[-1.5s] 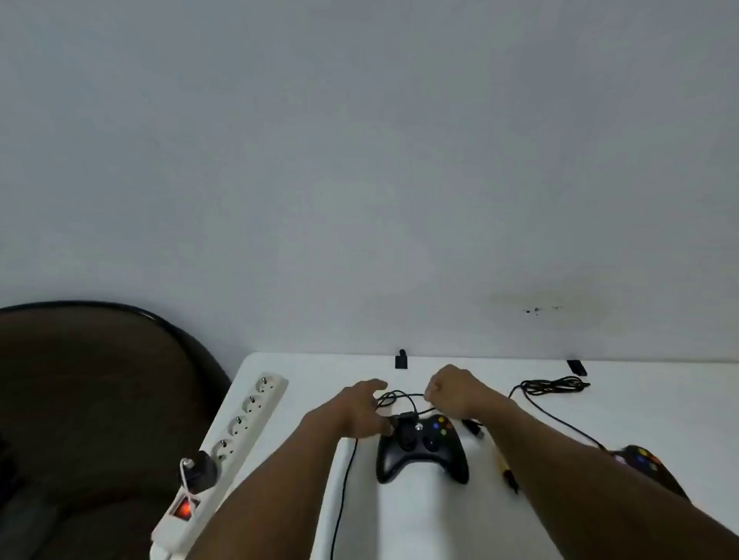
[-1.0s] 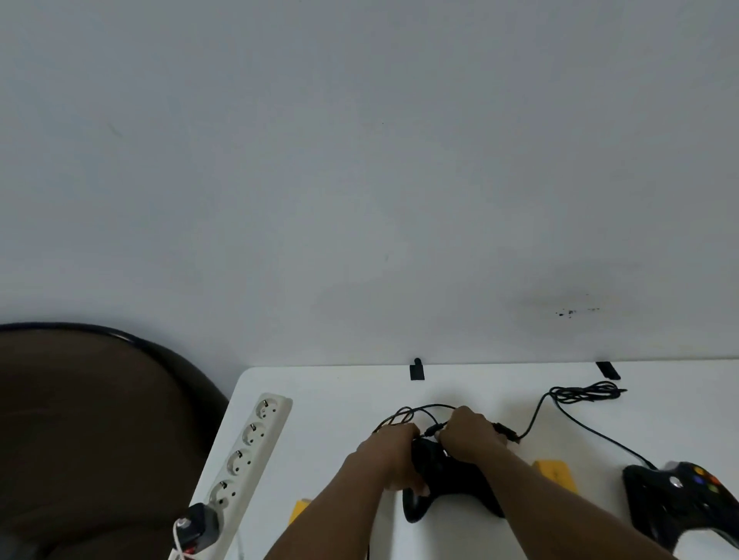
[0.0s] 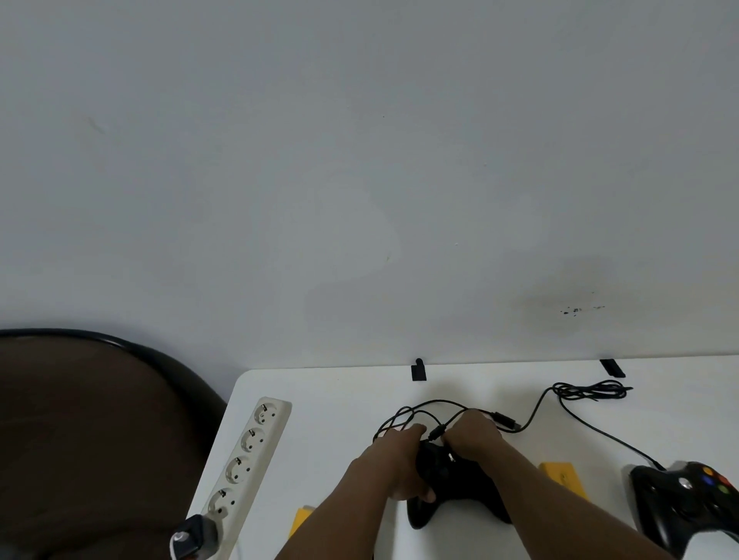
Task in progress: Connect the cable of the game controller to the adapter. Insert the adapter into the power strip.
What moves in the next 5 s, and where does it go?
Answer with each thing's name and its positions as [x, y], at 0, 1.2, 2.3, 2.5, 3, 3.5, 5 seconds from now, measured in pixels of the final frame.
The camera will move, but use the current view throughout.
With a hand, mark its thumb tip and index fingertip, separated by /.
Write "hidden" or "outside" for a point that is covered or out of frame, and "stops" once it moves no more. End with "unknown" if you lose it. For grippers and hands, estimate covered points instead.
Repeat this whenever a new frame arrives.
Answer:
black game controller: [453, 478] [457, 492] [450, 490] [451, 492] [450, 500] [440, 514] [440, 514]
yellow USB adapter: [301, 518] [301, 518] [301, 518] [301, 518] [301, 518] [301, 518] [295, 454]
left hand: [429, 501]/[421, 430] [425, 506]/[423, 478] [421, 505]/[410, 473] [423, 505]/[407, 471] [411, 520]/[387, 477] outside [278, 486]/[273, 455]
right hand: [449, 437]/[455, 442] [453, 449]/[455, 455] [450, 445]/[448, 454] [451, 446]/[447, 460] [464, 464]/[456, 464] [452, 528]/[443, 536] [302, 462]/[297, 450]

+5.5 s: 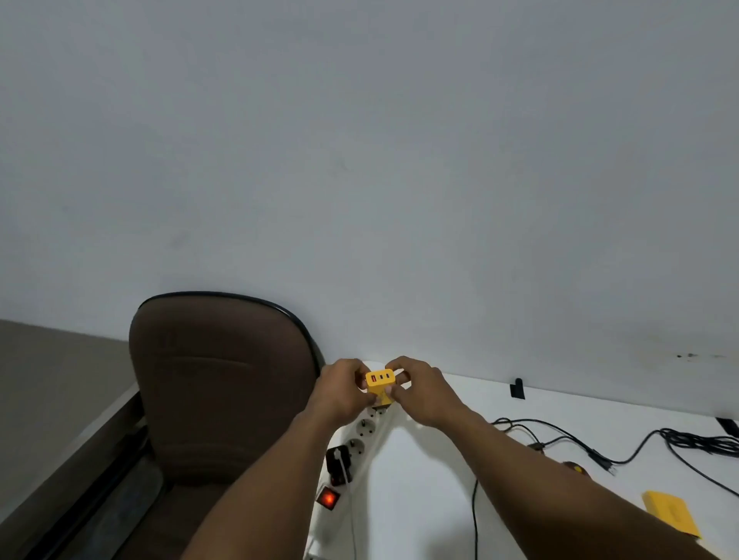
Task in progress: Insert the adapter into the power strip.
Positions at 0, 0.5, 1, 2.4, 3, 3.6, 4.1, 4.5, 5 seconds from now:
yellow USB adapter: [380, 386] [363, 409] [364, 418] stops
black controller USB cable: [475, 496] [475, 496] [475, 496] [475, 496] [470, 490] [442, 416] [408, 357] [410, 369] [417, 379]
left hand: [375, 398]/[370, 384] [361, 424]/[354, 408] [358, 433]/[355, 419] outside outside [439, 394]/[429, 388] [356, 384]/[362, 378] [360, 434]/[348, 413] [362, 431]/[354, 416]
right hand: [389, 386]/[384, 371] [364, 401]/[369, 397] [363, 418]/[368, 409] outside outside [424, 472]/[411, 467] [385, 385]/[378, 388] [367, 388]/[365, 396] [364, 388]/[367, 395]

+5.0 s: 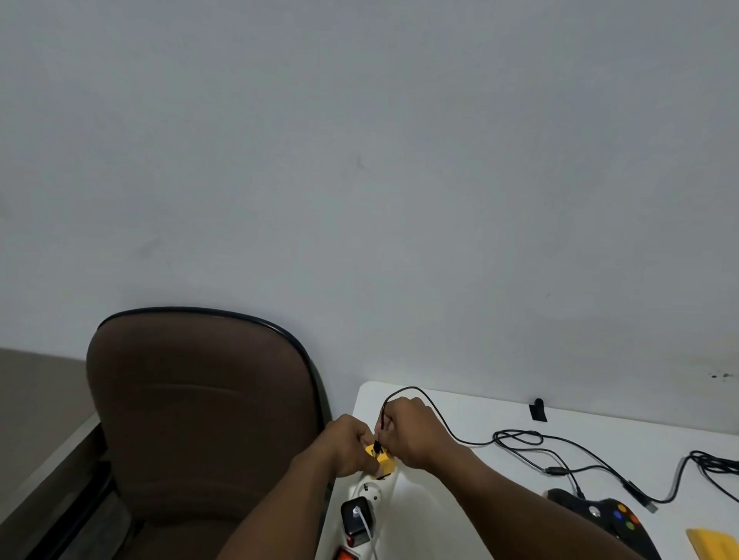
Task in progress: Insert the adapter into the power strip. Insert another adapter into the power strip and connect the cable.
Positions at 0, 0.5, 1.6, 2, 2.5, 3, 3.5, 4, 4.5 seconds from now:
yellow USB adapter: [715, 545] [715, 545] [715, 545] [715, 545] [715, 545] [715, 558] [712, 542] [647, 487] [478, 399]
black controller USB cable: [432, 404] [431, 416] [403, 403] [448, 455] stops
left hand: [380, 475]/[370, 457] [382, 476]/[372, 461] [391, 473]/[373, 428] [470, 476]/[436, 416] outside/[660, 542] [669, 501]/[661, 485] [639, 481]/[636, 471] [649, 498]/[641, 507] [485, 417]/[477, 397]
right hand: [382, 426]/[385, 433] [374, 435]/[381, 443] [407, 440]/[410, 442] [563, 520]/[559, 518] outside outside/[699, 513] outside/[713, 536] [661, 534]/[632, 465] [499, 392]/[483, 383]

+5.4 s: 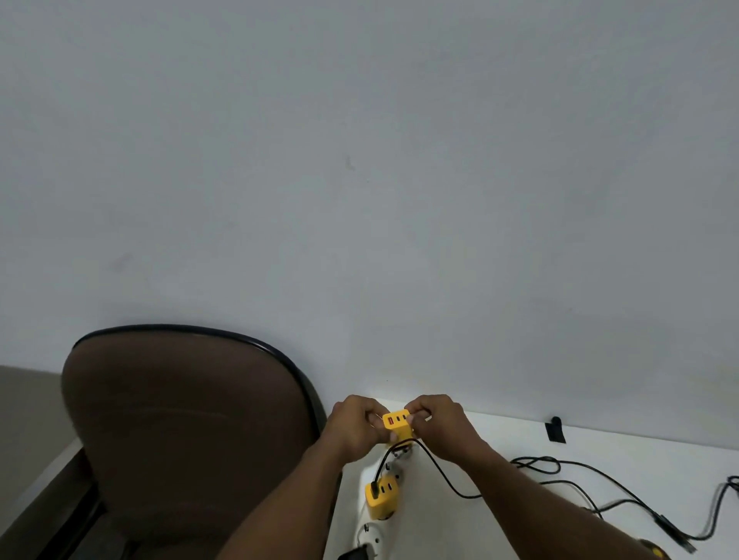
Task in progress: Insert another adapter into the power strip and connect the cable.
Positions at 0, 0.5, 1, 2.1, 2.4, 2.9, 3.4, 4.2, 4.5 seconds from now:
yellow USB adapter: [397, 425] [401, 437] stops
black controller USB cable: [727, 485] [727, 485] [727, 485] [727, 485] [736, 487] [737, 487] [738, 499] [729, 500] outside
left hand: [396, 437]/[391, 422] [393, 447]/[394, 437] [395, 440]/[395, 429] [620, 522]/[621, 510] [605, 475]/[600, 461] [592, 461]/[590, 452] [601, 492]/[597, 478] [588, 514]/[582, 496] [570, 506]/[563, 487]
right hand: [415, 419]/[407, 416] [423, 428]/[409, 430] [424, 429]/[420, 422] [730, 549]/[713, 531] [671, 520]/[666, 510] [668, 510]/[677, 508] [713, 534]/[689, 514] [686, 509]/[653, 491] [656, 477]/[628, 468]

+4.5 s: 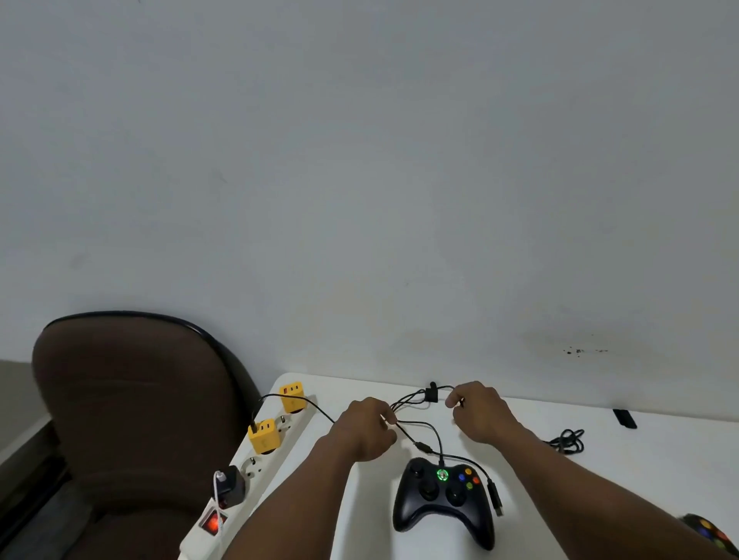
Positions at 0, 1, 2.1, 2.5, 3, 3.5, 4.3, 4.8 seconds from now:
black controller USB cable: [554, 443] [565, 434] [463, 430] [464, 431] [485, 449] [485, 450] [494, 447] [546, 432]
left hand: [392, 432]/[395, 421] [382, 435]/[387, 427] [288, 395]/[287, 379] [283, 403]/[284, 396] [285, 398]/[279, 398] [278, 395]/[274, 397] [276, 396]/[273, 397] [279, 367]/[282, 352]
right hand: [462, 410]/[447, 406] [488, 460]/[488, 457] [302, 367]/[296, 365] [291, 371]/[287, 371] [298, 376]/[298, 377] [288, 379]/[289, 374] [279, 381]/[286, 381] [311, 378]/[312, 358]

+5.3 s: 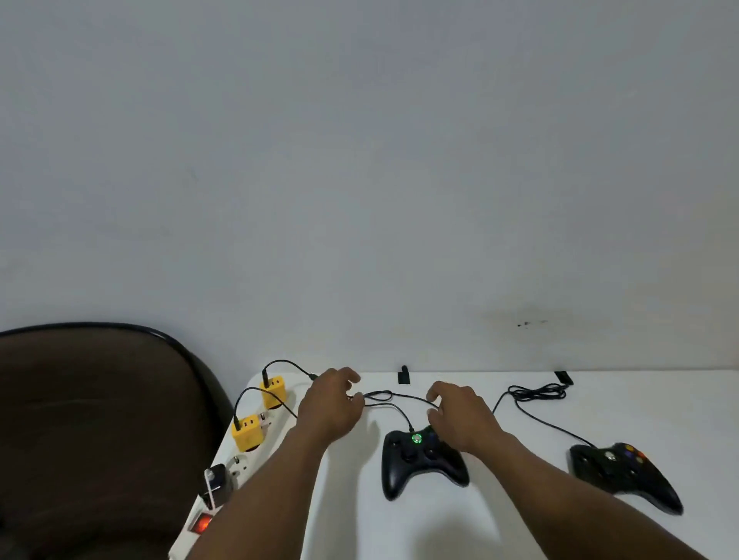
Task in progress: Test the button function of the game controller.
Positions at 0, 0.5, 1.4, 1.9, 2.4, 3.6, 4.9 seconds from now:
black game controller: [421, 457] [422, 455] [419, 462] [424, 463] [424, 463] [421, 427] [421, 425]
left hand: [360, 393]/[358, 379] [395, 464]/[383, 445] [395, 458]/[381, 430] [408, 438]/[398, 411] [443, 398]/[443, 388] [404, 408]/[403, 405] [405, 400]/[400, 398]
right hand: [434, 411]/[428, 399] [461, 460]/[463, 445] [460, 467]/[463, 455] [477, 443]/[474, 429] [497, 410]/[495, 413] [424, 404]/[440, 397] [436, 394]/[434, 401]

